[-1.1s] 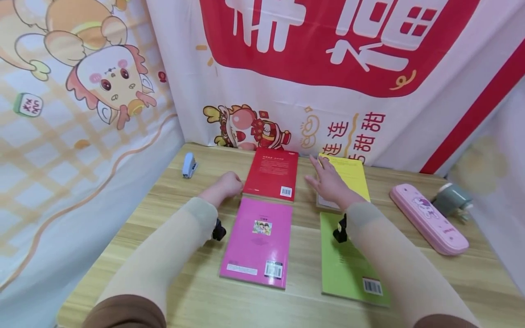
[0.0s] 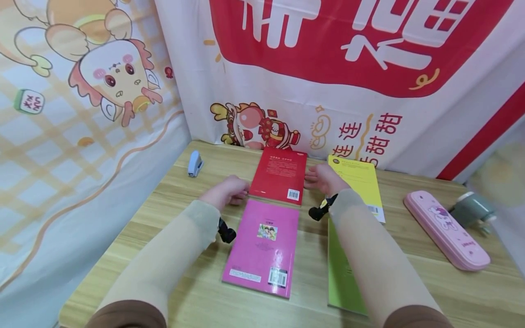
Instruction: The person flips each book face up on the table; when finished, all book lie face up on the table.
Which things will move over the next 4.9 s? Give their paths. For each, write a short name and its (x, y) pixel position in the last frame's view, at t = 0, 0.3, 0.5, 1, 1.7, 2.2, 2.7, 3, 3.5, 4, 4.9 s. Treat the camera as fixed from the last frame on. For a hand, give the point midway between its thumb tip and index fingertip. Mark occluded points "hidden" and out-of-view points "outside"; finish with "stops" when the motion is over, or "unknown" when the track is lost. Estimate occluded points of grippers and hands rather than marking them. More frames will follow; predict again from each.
red book: (279, 175) (279, 175) (279, 174) (280, 174) (280, 172) (281, 168) (289, 168) (294, 171) (297, 178) (298, 171) (303, 161)
left hand: (247, 190) (246, 184) (247, 186) (251, 187) (250, 180) (250, 178) (253, 177) (256, 181) (254, 184) (254, 191) (261, 188)
right hand: (306, 168) (305, 168) (304, 168) (304, 169) (302, 170) (306, 168) (315, 156) (321, 152) (324, 150) (327, 144) (330, 138)

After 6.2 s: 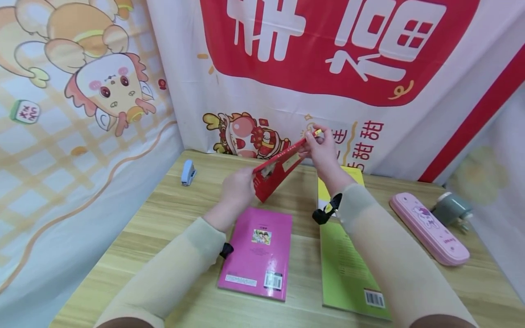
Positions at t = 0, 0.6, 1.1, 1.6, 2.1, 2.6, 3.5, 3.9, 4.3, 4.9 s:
red book: (283, 167) (285, 164) (282, 158) (276, 162) (274, 170) (274, 179) stops
left hand: (250, 177) (250, 172) (248, 173) (245, 178) (246, 183) (247, 190) (243, 192) (243, 193) (255, 181) (303, 194)
right hand: (306, 129) (311, 139) (311, 154) (298, 164) (295, 172) (292, 180) (293, 182) (294, 180) (330, 166) (366, 186)

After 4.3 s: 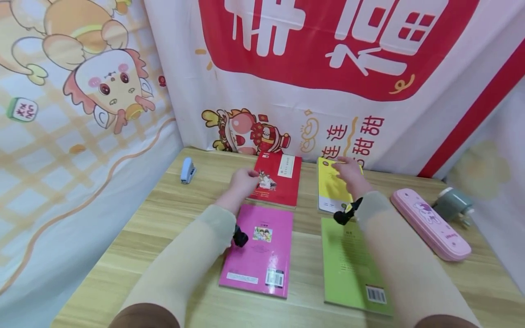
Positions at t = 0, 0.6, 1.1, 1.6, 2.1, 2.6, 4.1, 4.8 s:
yellow book: (340, 186) (340, 186) (349, 186) (354, 184) (354, 184) (355, 180) (376, 173) (371, 164)
left hand: (256, 177) (303, 191) (316, 196) (322, 199) (320, 197) (320, 191) (306, 183) (303, 183)
right hand: (331, 162) (367, 182) (360, 187) (358, 186) (357, 189) (358, 188) (377, 153) (372, 148)

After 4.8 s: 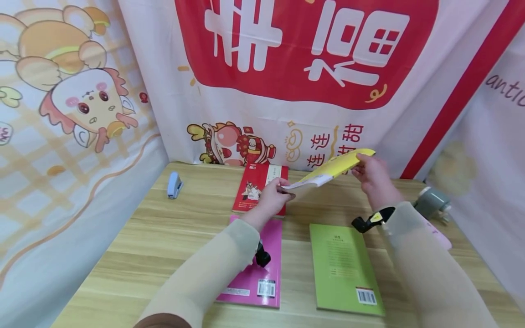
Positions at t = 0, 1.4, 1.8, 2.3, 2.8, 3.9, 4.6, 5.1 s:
yellow book: (330, 169) (327, 177) (324, 171) (321, 164) (319, 174) (325, 185) (325, 190) (325, 193)
left hand: (288, 191) (301, 186) (292, 180) (289, 178) (291, 190) (306, 198) (300, 206) (300, 208)
right hand: (352, 154) (345, 151) (341, 145) (342, 165) (338, 172) (341, 183) (346, 191) (350, 193)

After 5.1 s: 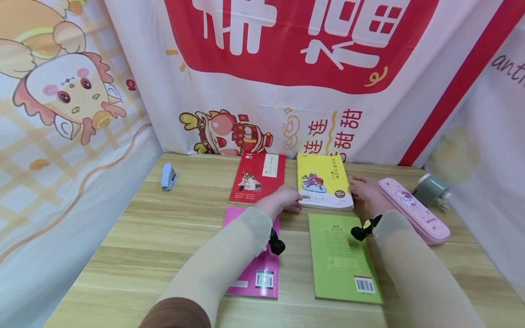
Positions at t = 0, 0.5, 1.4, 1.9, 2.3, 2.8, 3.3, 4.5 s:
pink book: (258, 261) (258, 261) (258, 261) (243, 266) (247, 266) stops
left hand: (298, 198) (281, 190) (209, 262) (207, 276) (212, 272) (213, 270) (220, 275) (214, 267)
right hand: (349, 181) (319, 170) (269, 221) stops

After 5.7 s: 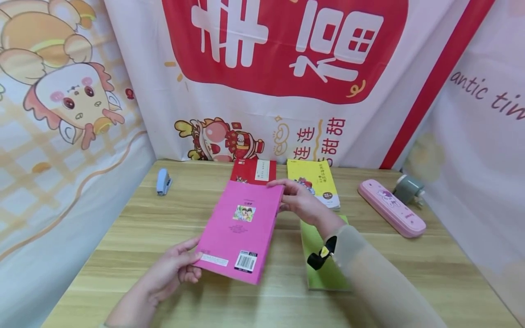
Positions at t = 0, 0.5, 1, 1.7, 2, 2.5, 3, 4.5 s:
pink book: (240, 227) (244, 229) (245, 220) (251, 229) (255, 232) (259, 240) (259, 242) (244, 243)
left hand: (201, 245) (210, 251) (216, 251) (217, 249) (206, 236) (221, 233) (229, 234) (215, 258)
right hand: (268, 189) (269, 189) (273, 183) (271, 183) (270, 187) (270, 192) (268, 192) (267, 208)

